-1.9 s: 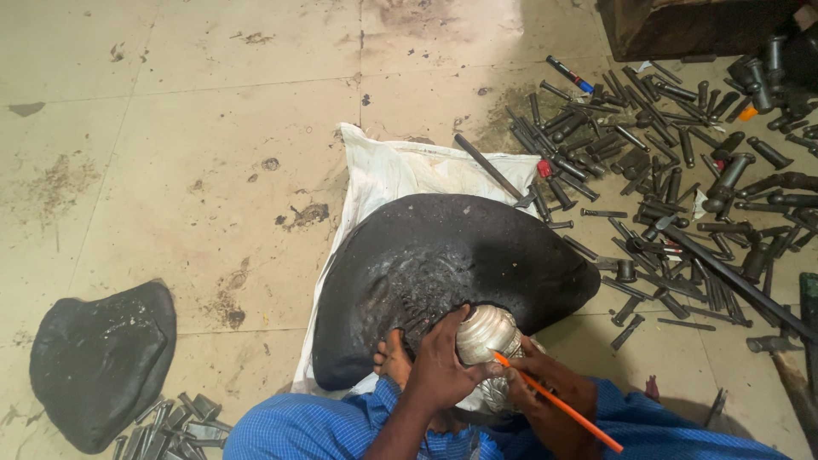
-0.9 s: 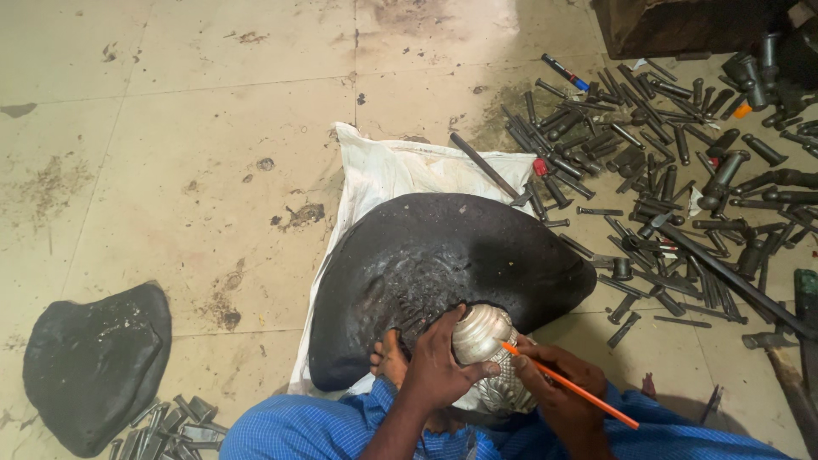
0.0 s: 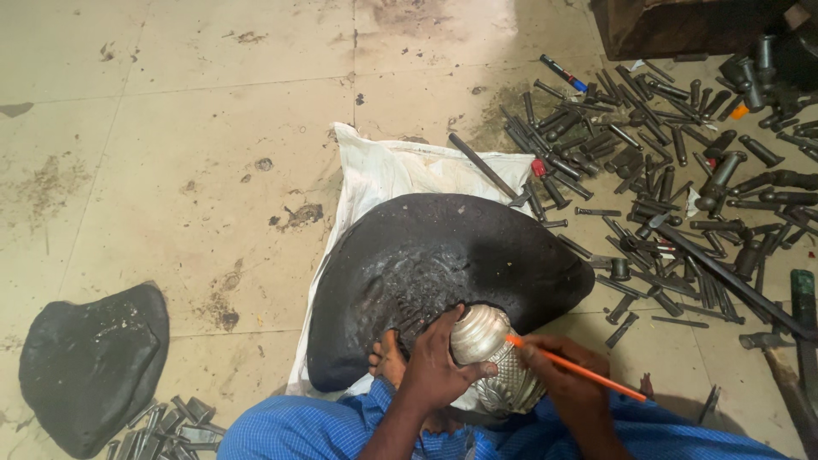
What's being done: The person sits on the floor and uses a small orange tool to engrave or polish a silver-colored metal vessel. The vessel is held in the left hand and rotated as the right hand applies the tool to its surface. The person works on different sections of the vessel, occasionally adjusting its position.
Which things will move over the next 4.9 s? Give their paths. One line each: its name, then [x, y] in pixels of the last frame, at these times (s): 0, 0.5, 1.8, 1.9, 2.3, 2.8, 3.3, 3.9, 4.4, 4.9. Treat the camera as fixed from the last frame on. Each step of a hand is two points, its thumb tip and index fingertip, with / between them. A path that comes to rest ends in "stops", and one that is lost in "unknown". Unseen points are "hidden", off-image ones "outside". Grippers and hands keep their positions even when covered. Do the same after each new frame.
embossed silver vessel: [491, 358] [491, 357] [511, 313] [512, 310] [471, 346] [470, 356] stops
orange pencil-like tool: [576, 369] [556, 381] [578, 272] [582, 273] [464, 284] [514, 290] [509, 297] [570, 411] [545, 421] [550, 412]
left hand: [499, 372]/[459, 306] [491, 367]/[456, 302] [518, 346]/[470, 286] [529, 349]/[474, 280] [514, 385]/[459, 316] [514, 402]/[451, 326] [497, 392]/[435, 327] [512, 397]/[439, 332] [508, 397]/[438, 327] [511, 396]/[441, 334]
right hand: [528, 349]/[524, 342] [533, 354]/[531, 340] [532, 251]/[532, 253] [532, 246]/[533, 247] [428, 285]/[423, 281] [497, 269]/[465, 269] [485, 277]/[464, 267] [525, 395]/[522, 375] [514, 410]/[510, 389] [516, 399]/[516, 383]

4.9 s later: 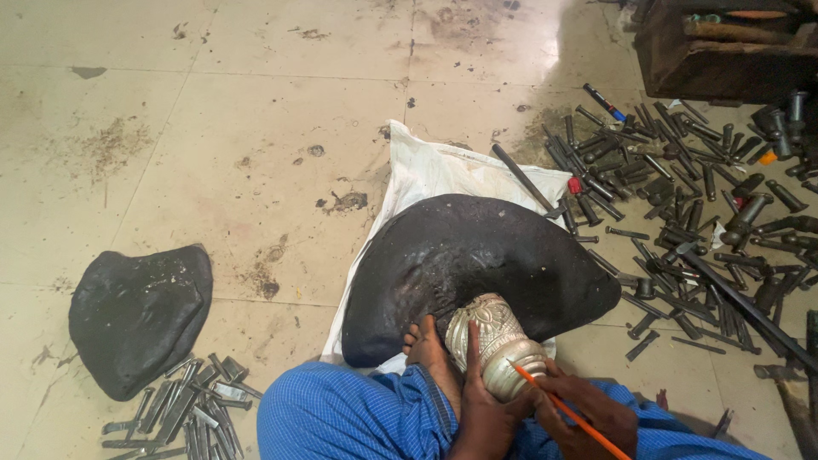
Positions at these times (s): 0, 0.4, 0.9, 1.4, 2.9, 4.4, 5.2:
embossed silver vessel: [496, 346] [496, 347] [495, 345] [496, 345] [504, 342] [518, 332] [517, 332]
orange pencil-like tool: [570, 411] [573, 409] [558, 413] [568, 412] [575, 414] [626, 405] [592, 413]
left hand: [540, 387]/[472, 326] [545, 386]/[474, 321] [544, 378]/[468, 314] [545, 383]/[467, 314] [561, 398]/[488, 317] [574, 388]/[514, 317] [562, 395]/[515, 316]
right hand: [537, 396]/[539, 381] [538, 392]/[537, 380] [529, 398]/[534, 378] [532, 394]/[535, 378] [552, 396]/[555, 382] [584, 370]/[584, 357] [555, 394]/[558, 376]

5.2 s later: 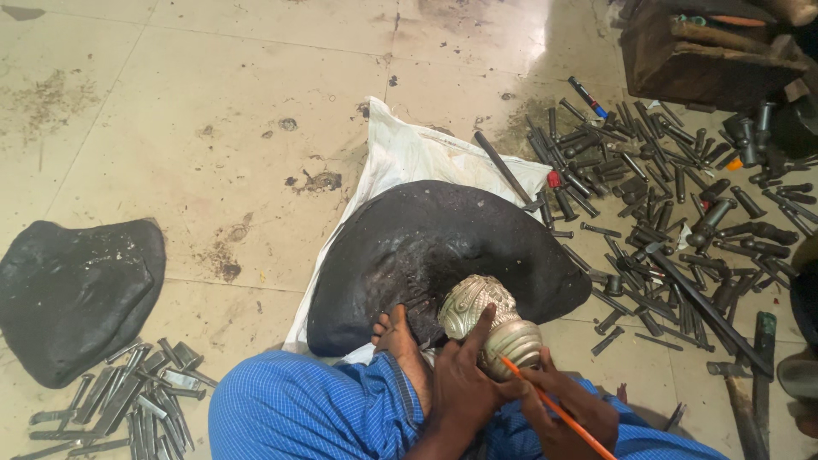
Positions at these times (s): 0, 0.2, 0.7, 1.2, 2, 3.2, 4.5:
embossed silver vessel: [489, 325] [490, 325] [490, 324] [489, 326] [489, 330] [426, 301] [385, 271]
orange pencil-like tool: [557, 408] [564, 405] [557, 404] [565, 399] [602, 380] [491, 355] [442, 261]
left hand: [530, 389]/[487, 309] [534, 392]/[487, 311] [526, 391]/[487, 308] [536, 386]/[487, 308] [526, 401]/[486, 315] [415, 332]/[390, 278] [338, 279]/[385, 291]
right hand: [523, 388]/[526, 370] [531, 383]/[535, 365] [531, 389]/[530, 368] [538, 378]/[540, 360] [573, 351]/[574, 331] [458, 350]/[475, 308] [412, 268]/[430, 242]

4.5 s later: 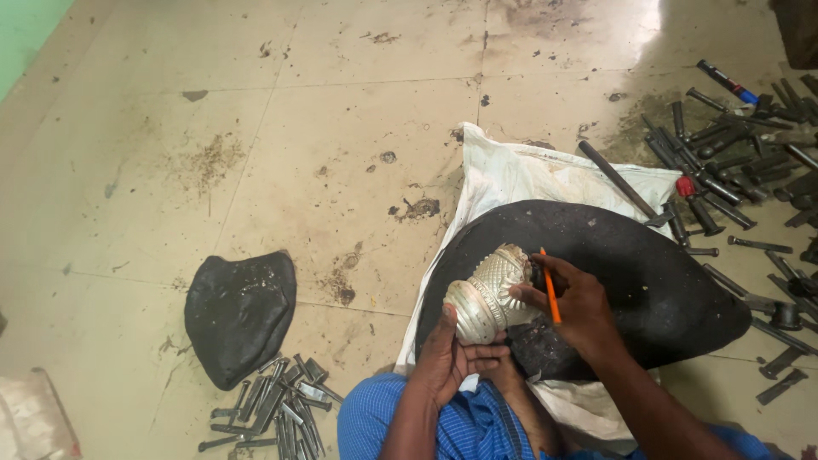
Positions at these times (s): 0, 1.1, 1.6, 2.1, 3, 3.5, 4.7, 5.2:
embossed silver vessel: [488, 296] [505, 319] [511, 315] [532, 323] [516, 341] [529, 334] [558, 320] [561, 314]
orange pencil-like tool: [550, 286] [546, 261] [557, 262] [591, 282] [650, 388] [681, 393] [669, 398] [646, 374]
left hand: [442, 306]/[489, 316] [469, 316]/[464, 295] [520, 360]/[470, 289] [565, 363]/[507, 296] [528, 388]/[466, 311] [550, 383]/[480, 302] [597, 367]/[531, 281] [579, 371]/[514, 273]
right hand: [516, 294]/[534, 266] [503, 264]/[528, 244] [516, 266]/[529, 261] [561, 263]/[571, 252] [611, 370]/[625, 348] [671, 397]/[681, 367] [669, 387]/[676, 382] [669, 390]/[653, 346]

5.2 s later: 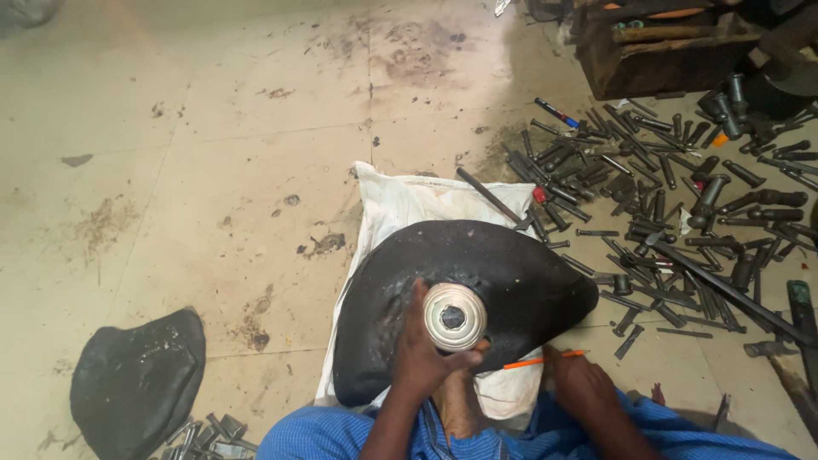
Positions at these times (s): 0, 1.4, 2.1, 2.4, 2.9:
small steel punch: hidden hidden [218, 440] [225, 412] [441, 292]
left hand: [478, 363]/[413, 287] [309, 424]/[293, 406] [243, 437]/[214, 427] [259, 394]/[235, 382] [495, 342]/[468, 277]

